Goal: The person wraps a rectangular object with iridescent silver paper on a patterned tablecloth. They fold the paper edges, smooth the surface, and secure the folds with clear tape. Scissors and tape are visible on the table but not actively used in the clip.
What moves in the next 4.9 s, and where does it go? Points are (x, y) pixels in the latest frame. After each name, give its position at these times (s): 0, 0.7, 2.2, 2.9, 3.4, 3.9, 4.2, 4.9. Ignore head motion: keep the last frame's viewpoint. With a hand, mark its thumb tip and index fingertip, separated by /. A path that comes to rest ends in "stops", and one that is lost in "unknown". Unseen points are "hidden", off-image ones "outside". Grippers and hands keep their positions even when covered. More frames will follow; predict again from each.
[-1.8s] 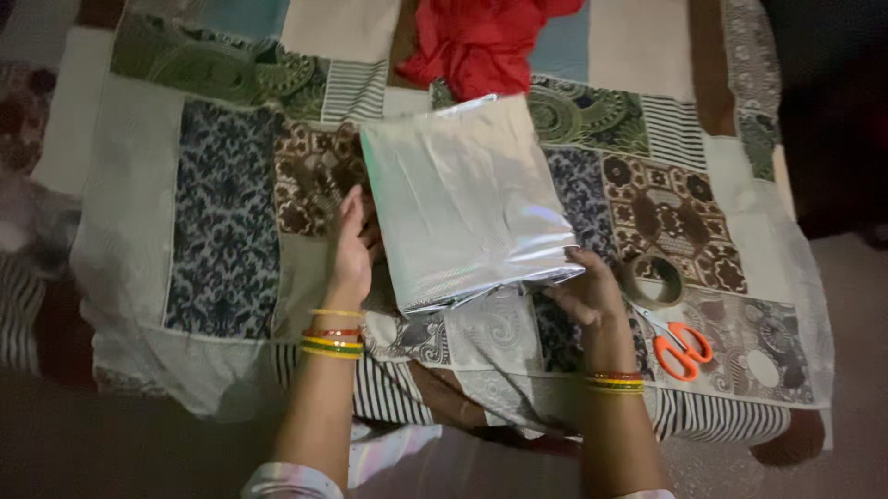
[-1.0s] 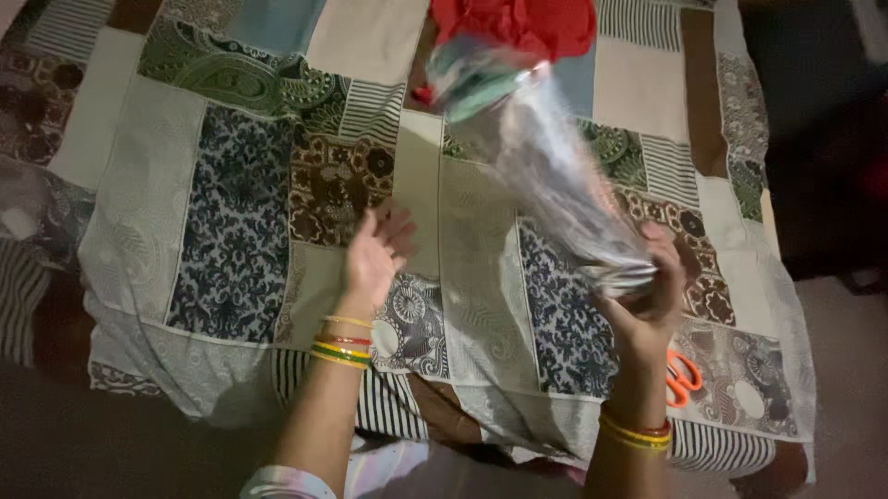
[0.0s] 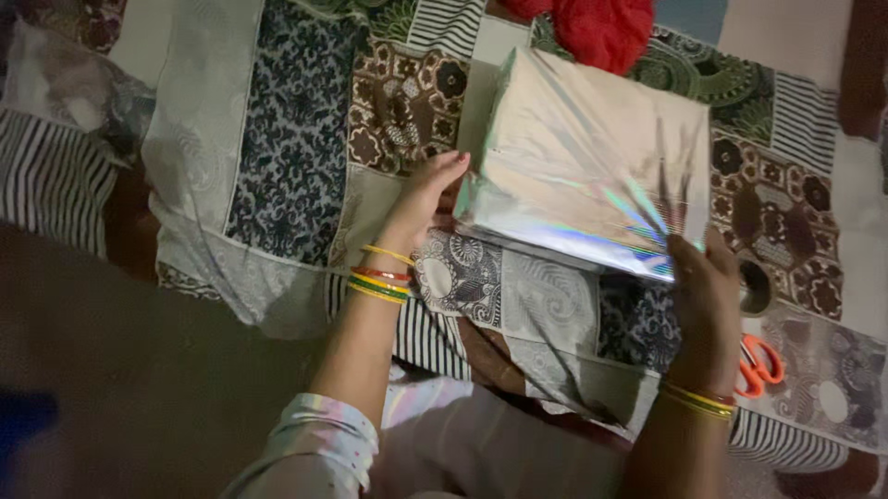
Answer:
box wrapped in iridescent silver paper: (588, 164) (559, 187) (578, 199) (578, 199) (581, 202) (573, 243) stops
left hand: (456, 165)/(459, 163) (467, 170)/(460, 145) (549, 222)/(542, 159) (564, 239)/(546, 178) (502, 168)/(477, 139) (534, 202)/(510, 140) (545, 239)/(557, 191) (553, 230)/(541, 173)
right hand: (676, 241)/(671, 225) (662, 230)/(642, 219) (569, 237)/(586, 194) (574, 238)/(623, 199) (655, 230)/(682, 207) (626, 224)/(680, 197) (546, 241)/(572, 196) (558, 235)/(594, 196)

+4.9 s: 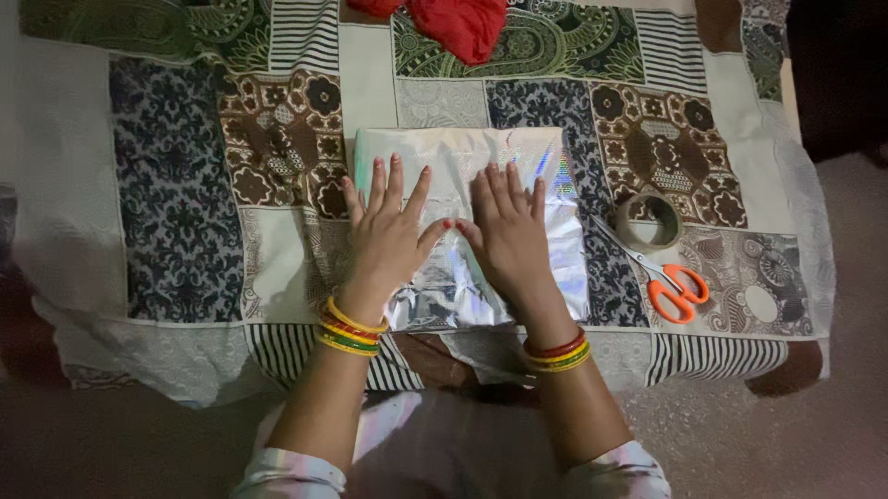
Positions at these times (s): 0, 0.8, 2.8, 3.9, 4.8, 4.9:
box wrapped in iridescent silver paper: (466, 227) (466, 227) (493, 167) (486, 207) (498, 219) (499, 216)
left hand: (450, 220)/(425, 166) (479, 277)/(439, 187) (372, 248)/(268, 145) (437, 244)/(423, 172) (293, 172)/(342, 168) (310, 169)/(361, 167)
right hand: (458, 223)/(484, 176) (466, 218)/(506, 167) (612, 204)/(662, 156) (511, 234)/(531, 173) (671, 182)/(630, 162) (641, 189)/(609, 173)

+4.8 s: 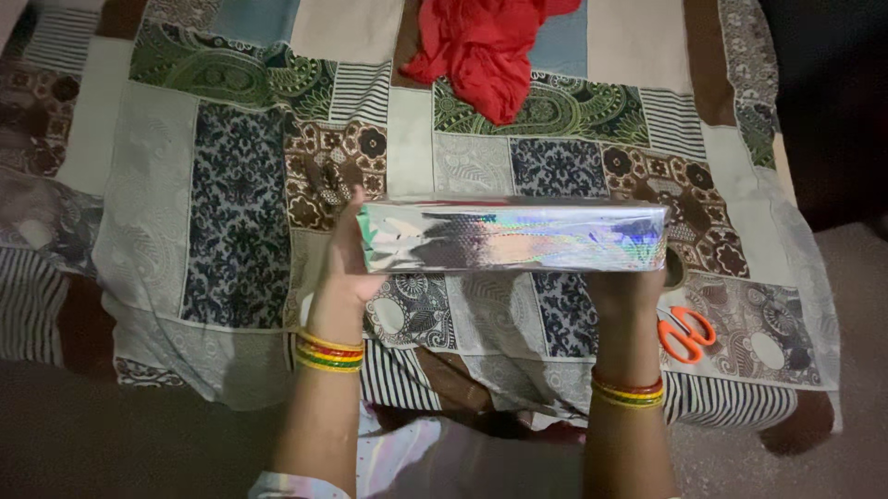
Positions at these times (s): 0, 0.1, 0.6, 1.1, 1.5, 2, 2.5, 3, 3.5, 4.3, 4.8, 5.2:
box wrapped in iridescent silver paper: (512, 236) (514, 233) (484, 239) (486, 237) (484, 240) (500, 231) (503, 241) (483, 227) (477, 227) (478, 226) (477, 225) (468, 212)
left hand: (349, 188)/(385, 191) (362, 187)/(401, 192) (414, 222)/(404, 190) (464, 250)/(465, 220) (420, 220)/(388, 198) (413, 217)/(409, 196) (416, 225)/(406, 212) (403, 220)/(393, 197) (388, 222)/(388, 202) (384, 222)/(381, 205) (379, 218)/(377, 200) (466, 244)/(460, 206)
right hand: (659, 212)/(624, 196) (633, 217)/(607, 206) (598, 218)/(582, 200) (483, 254)/(494, 220) (545, 237)/(582, 217) (592, 235)/(606, 215) (591, 241)/(598, 234) (576, 242)/(574, 229) (574, 245)/(573, 238) (568, 244)/(574, 236) (575, 246)/(576, 240) (530, 245)/(537, 220)

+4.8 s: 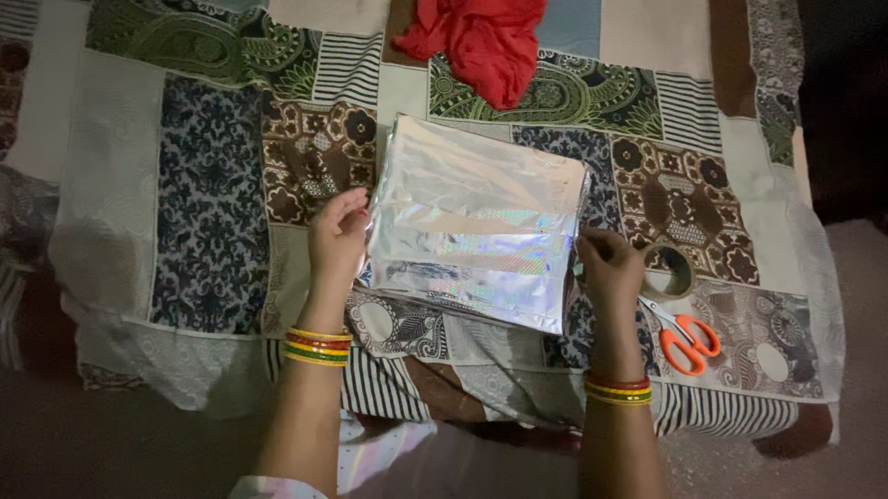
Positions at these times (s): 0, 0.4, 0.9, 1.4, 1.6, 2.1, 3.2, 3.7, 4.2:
piece of clear tape: hidden hidden hidden hidden hidden (406, 286) (383, 389) (447, 321) (492, 241)
left hand: (366, 212)/(364, 191) (464, 245)/(457, 201) (467, 254)/(464, 221) (436, 234)/(434, 211) (439, 235)/(437, 211) (410, 194)/(410, 173) (365, 192)/(379, 173) (314, 186)/(340, 166) (456, 236)/(463, 214)
right hand: (582, 241)/(584, 234) (535, 246)/(544, 218) (491, 250)/(508, 223) (482, 254)/(493, 230) (483, 252)/(492, 229) (418, 300)/(415, 282) (394, 405)/(393, 399) (465, 321)/(463, 315) (517, 253)/(532, 227)

